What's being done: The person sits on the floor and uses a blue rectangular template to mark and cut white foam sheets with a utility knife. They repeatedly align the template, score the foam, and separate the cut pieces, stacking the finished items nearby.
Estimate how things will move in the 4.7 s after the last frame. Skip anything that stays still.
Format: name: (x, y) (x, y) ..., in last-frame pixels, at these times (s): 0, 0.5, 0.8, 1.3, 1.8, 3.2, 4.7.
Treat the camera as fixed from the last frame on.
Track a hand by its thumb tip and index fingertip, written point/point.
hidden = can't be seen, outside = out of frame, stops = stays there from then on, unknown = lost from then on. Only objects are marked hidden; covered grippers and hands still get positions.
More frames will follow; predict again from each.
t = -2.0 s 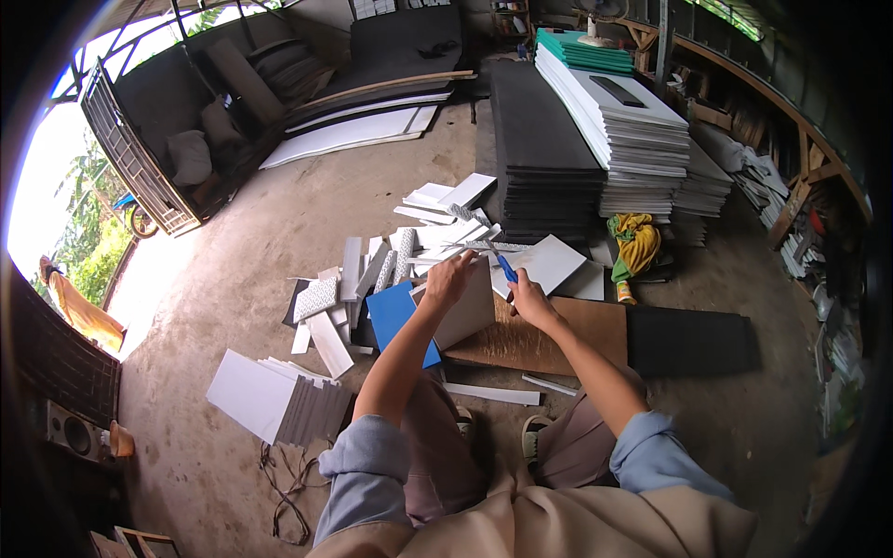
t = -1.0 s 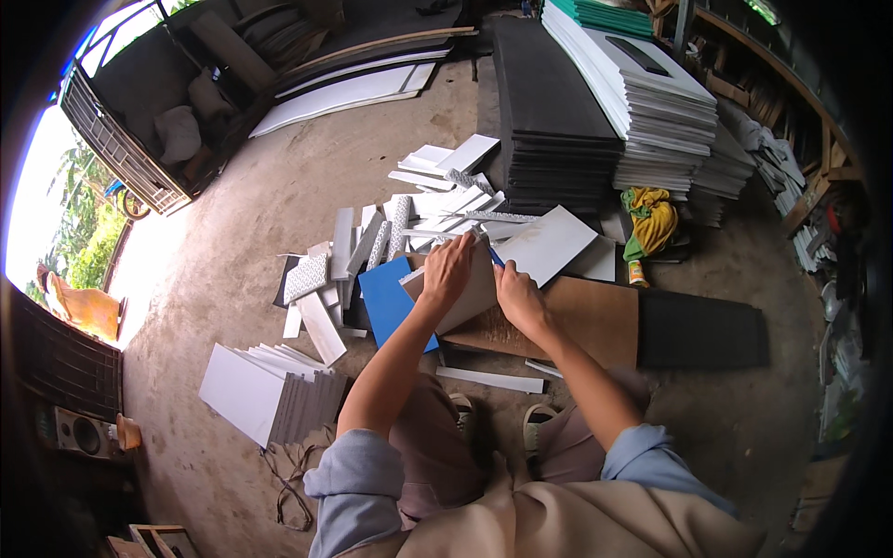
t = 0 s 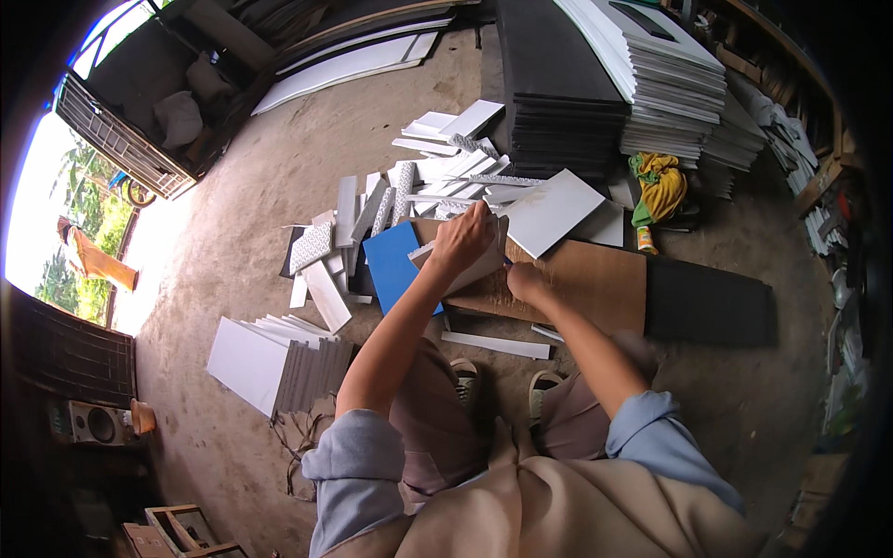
blue utility knife: (508, 265) (504, 274) (501, 282) (520, 300) (544, 290) hidden (528, 283)
white foam sheet: (467, 255) (464, 256) (460, 253) (450, 247) (455, 230) (273, 250) (242, 374)
left hand: (490, 228)/(482, 209) (493, 223)/(487, 216) (491, 224)/(483, 214) (467, 207)/(456, 200) (393, 197)/(389, 195) (254, 306)/(241, 295) (400, 294)/(398, 286)
right hand: (513, 268)/(516, 271) (504, 285)/(509, 288) (505, 292)/(512, 295) (523, 305)/(534, 304) (522, 202)/(529, 188) (348, 260)/(341, 267) (532, 288)/(538, 263)

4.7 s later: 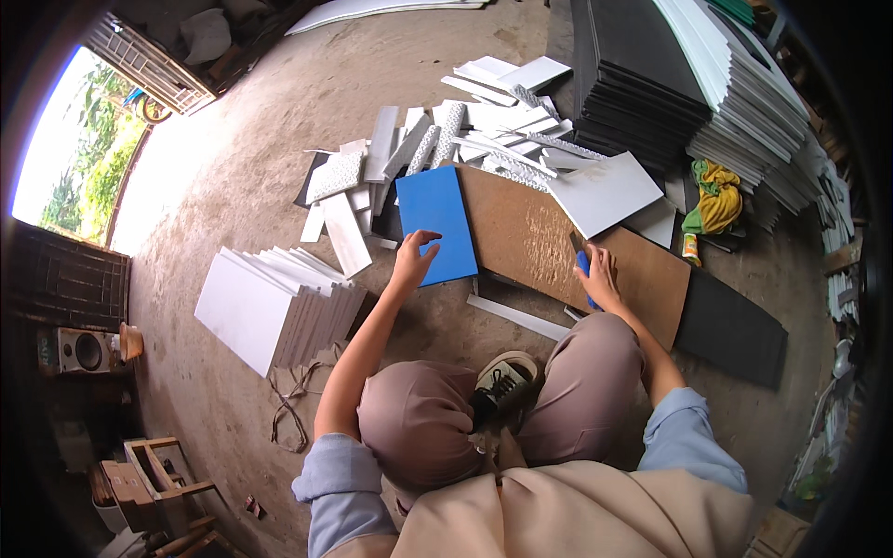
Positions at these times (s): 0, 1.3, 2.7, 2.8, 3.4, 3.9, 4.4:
blue utility knife: (583, 264) (643, 207) (655, 272) (648, 271) (651, 279) stops
blue rectangular template: (435, 225) (435, 225) (548, 240) stops
white foam sheet: (604, 194) (570, 223) (543, 209) stops
left hand: (442, 244)/(441, 234) (505, 205)/(496, 199) (490, 202)/(490, 208) (486, 208)/(480, 209) (478, 242)/(477, 228) (483, 249)/(481, 229) (485, 254)/(481, 231)
right hand: (580, 268)/(593, 243) (637, 230)/(644, 213) (651, 284)/(662, 276) (645, 278)/(658, 268) (599, 236)/(611, 213) stops

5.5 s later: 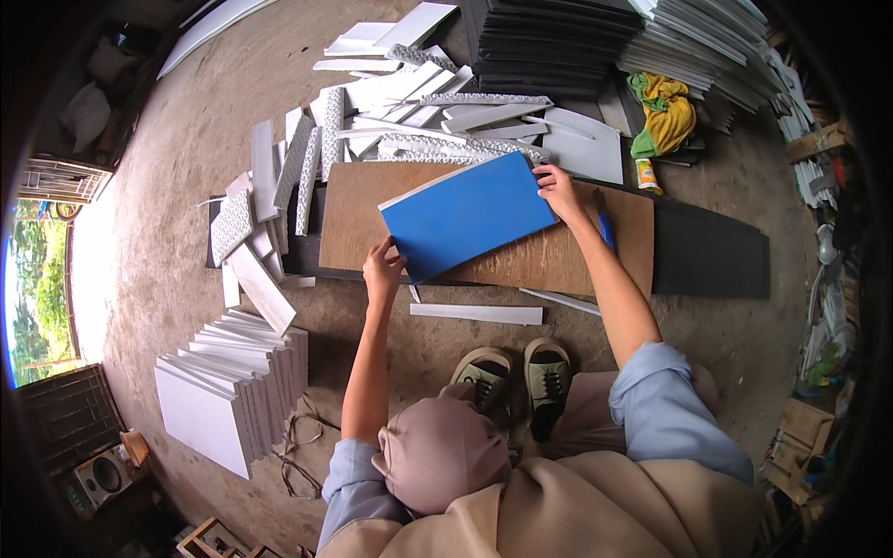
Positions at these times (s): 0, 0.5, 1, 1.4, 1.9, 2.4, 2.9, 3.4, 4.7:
blue utility knife: (606, 227) (606, 227) (606, 227) (606, 227) (606, 227) (603, 225) (558, 211) (525, 195) (538, 259)
blue rectangular template: (469, 216) (462, 218) (438, 219) stops
left hand: (403, 261)/(392, 237) (397, 260)/(388, 239) (398, 280)/(376, 243) (416, 272)/(381, 237) (506, 244)/(494, 183) (504, 244)/(495, 183) (506, 244)/(494, 181) (514, 237)/(494, 182) (502, 213)/(494, 178)
right hand: (539, 192)/(534, 171) (537, 192)/(535, 175) (514, 200)/(513, 184) (513, 201)/(513, 188) (510, 205)/(518, 184) (594, 236)/(609, 225) (562, 203)/(550, 223) (520, 203)/(527, 193) (532, 255)/(540, 255)

